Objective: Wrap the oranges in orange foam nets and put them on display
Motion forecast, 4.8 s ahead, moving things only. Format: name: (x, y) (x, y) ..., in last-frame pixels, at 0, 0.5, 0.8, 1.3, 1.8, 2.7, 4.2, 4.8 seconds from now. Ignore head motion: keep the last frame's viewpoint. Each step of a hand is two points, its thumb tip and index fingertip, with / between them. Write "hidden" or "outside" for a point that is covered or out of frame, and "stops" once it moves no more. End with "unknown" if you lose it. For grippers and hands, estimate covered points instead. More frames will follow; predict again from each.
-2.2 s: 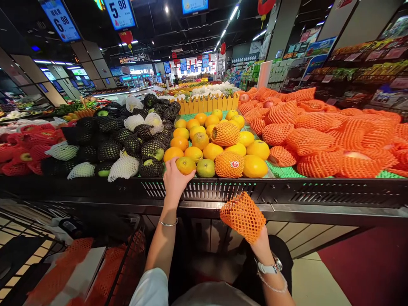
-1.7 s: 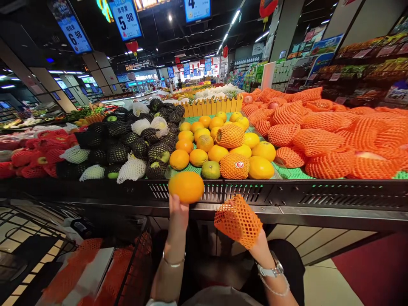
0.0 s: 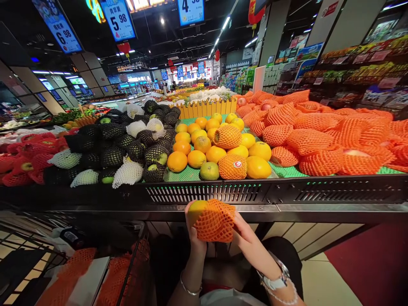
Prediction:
yellow-green papaya: (205, 218) (206, 222) (203, 222) (215, 217) (213, 215) (219, 226) (221, 208) (218, 212)
orange foam net: (215, 221) (219, 225) (214, 226) (227, 221) (220, 217) (226, 228) (228, 210) (224, 215)
left hand: (193, 225)/(194, 204) (197, 240)/(193, 208) (190, 234)/(191, 210) (206, 227)/(204, 202) (194, 214)/(203, 206) (205, 228)/(211, 210) (218, 225)/(210, 219) (204, 220)/(206, 221)
right hand: (227, 230)/(213, 208) (230, 234)/(217, 206) (224, 230)/(209, 210) (232, 239)/(219, 215) (238, 221)/(229, 217) (226, 232)/(222, 208) (227, 218)/(227, 200) (229, 218)/(220, 202)

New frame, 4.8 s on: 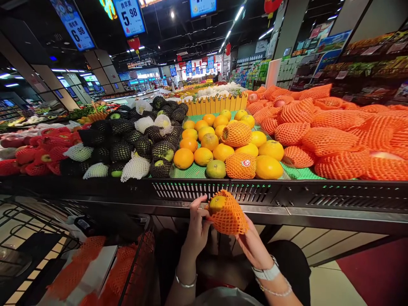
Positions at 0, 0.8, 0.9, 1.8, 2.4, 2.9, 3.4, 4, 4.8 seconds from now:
yellow-green papaya: (224, 211) (203, 217) (203, 222) (200, 220) (211, 215) (199, 216) (211, 221) (218, 226) (235, 219)
orange foam net: (229, 214) (204, 217) (204, 222) (200, 220) (213, 216) (200, 216) (214, 222) (218, 227) (236, 217)
left hand: (209, 218)/(210, 219) (183, 211)/(186, 199) (182, 212)/(186, 197) (182, 215)/(187, 207) (190, 222)/(200, 192) (180, 209)/(194, 203) (207, 232)/(199, 203) (204, 208)/(213, 204) (246, 235)/(237, 210)
right hand: (235, 218)/(226, 201) (214, 231)/(224, 208) (210, 239)/(212, 211) (201, 249)/(217, 213) (222, 228)/(223, 208) (220, 225)/(218, 203) (212, 227)/(208, 213) (225, 220)/(210, 211) (249, 203)/(224, 200)

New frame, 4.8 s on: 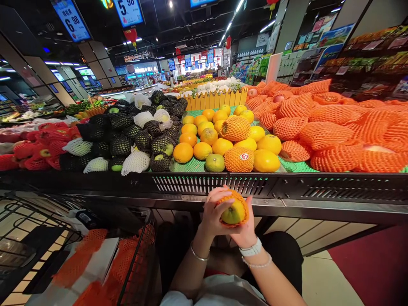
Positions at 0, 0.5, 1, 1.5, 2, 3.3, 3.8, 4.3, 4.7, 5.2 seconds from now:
yellow-green papaya: (233, 210) (234, 213) (229, 219) (231, 232) (239, 211) (193, 159) stops
orange foam net: (234, 207) (236, 213) (229, 219) (231, 232) (242, 211) (194, 159) stops
orange foam net: hidden hidden hidden hidden hidden hidden hidden hidden (204, 204) (223, 194)
left hand: (243, 224)/(235, 200) (235, 225)/(224, 194) (210, 219)/(219, 209) (208, 236)/(219, 225) (253, 247)/(229, 191) (145, 191)/(144, 186) unknown
right hand: (247, 195)/(222, 192) (247, 222)/(245, 202) (247, 223)/(232, 203) (252, 241)/(236, 225) (261, 209)/(251, 197) (250, 200)/(248, 191) (243, 198)/(238, 195) (243, 199)/(235, 199) (221, 212)/(218, 194) (235, 207)/(235, 206)

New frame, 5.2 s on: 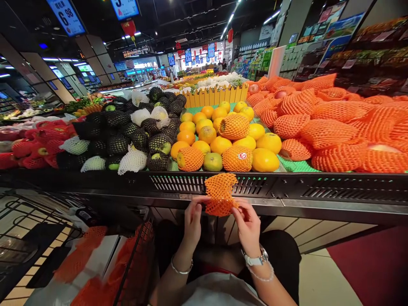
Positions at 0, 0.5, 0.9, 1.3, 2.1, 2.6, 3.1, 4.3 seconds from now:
large yellow papaya: (265, 160) (265, 160) (265, 160) (265, 160) (294, 158) (264, 197) (258, 206) (244, 209)
orange foam net: (221, 195) (214, 199) (215, 199) (202, 205) (206, 201) (220, 191) (224, 204) (227, 207)
left hand: (199, 202)/(207, 202) (213, 208)/(209, 204) (205, 205)/(202, 203) (191, 205)/(195, 206) (192, 206)/(195, 201) (210, 207)/(213, 203) (212, 215)/(213, 225) (223, 214)/(223, 204)
right hand: (232, 208)/(232, 206) (225, 214)/(222, 213) (226, 207)/(218, 207) (266, 188)/(262, 185) (297, 163)/(305, 149) (283, 200)/(264, 182) (274, 198)/(254, 190) (264, 203)/(244, 193)

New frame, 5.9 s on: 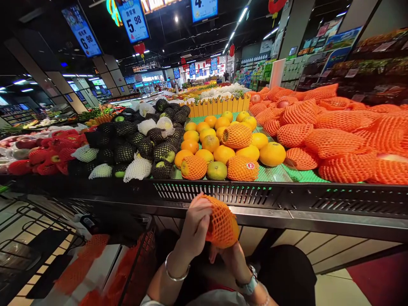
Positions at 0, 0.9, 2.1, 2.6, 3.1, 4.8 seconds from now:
large yellow papaya: (222, 225) (222, 215) (236, 228) (248, 228) (234, 233) (229, 233)
orange foam net: (220, 223) (221, 214) (235, 225) (245, 221) (232, 230) (227, 234)
left hand: (209, 217)/(220, 219) (216, 228)/(210, 195) (215, 235)/(211, 200) (219, 237)/(225, 232) (202, 217)/(225, 213) (205, 216)/(211, 223)

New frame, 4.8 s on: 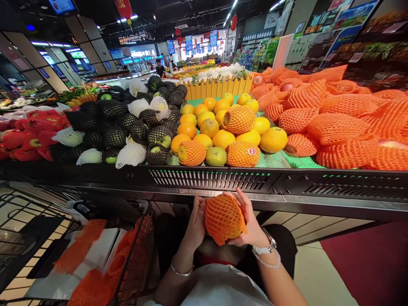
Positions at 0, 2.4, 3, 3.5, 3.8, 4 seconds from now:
large yellow papaya: (226, 218) (237, 214) (231, 209) (228, 216) (235, 236) (235, 232)
orange foam net: (224, 218) (234, 217) (229, 209) (224, 214) (233, 237) (233, 235)
left hand: (202, 202)/(208, 208) (220, 215)/(220, 202) (211, 196)/(224, 198) (205, 201)/(222, 201) unknown
right hand: (228, 246)/(236, 190) (243, 254)/(244, 190) (220, 230)/(245, 199) (233, 244)/(228, 203) (242, 248)/(219, 222) (237, 232)/(223, 224)

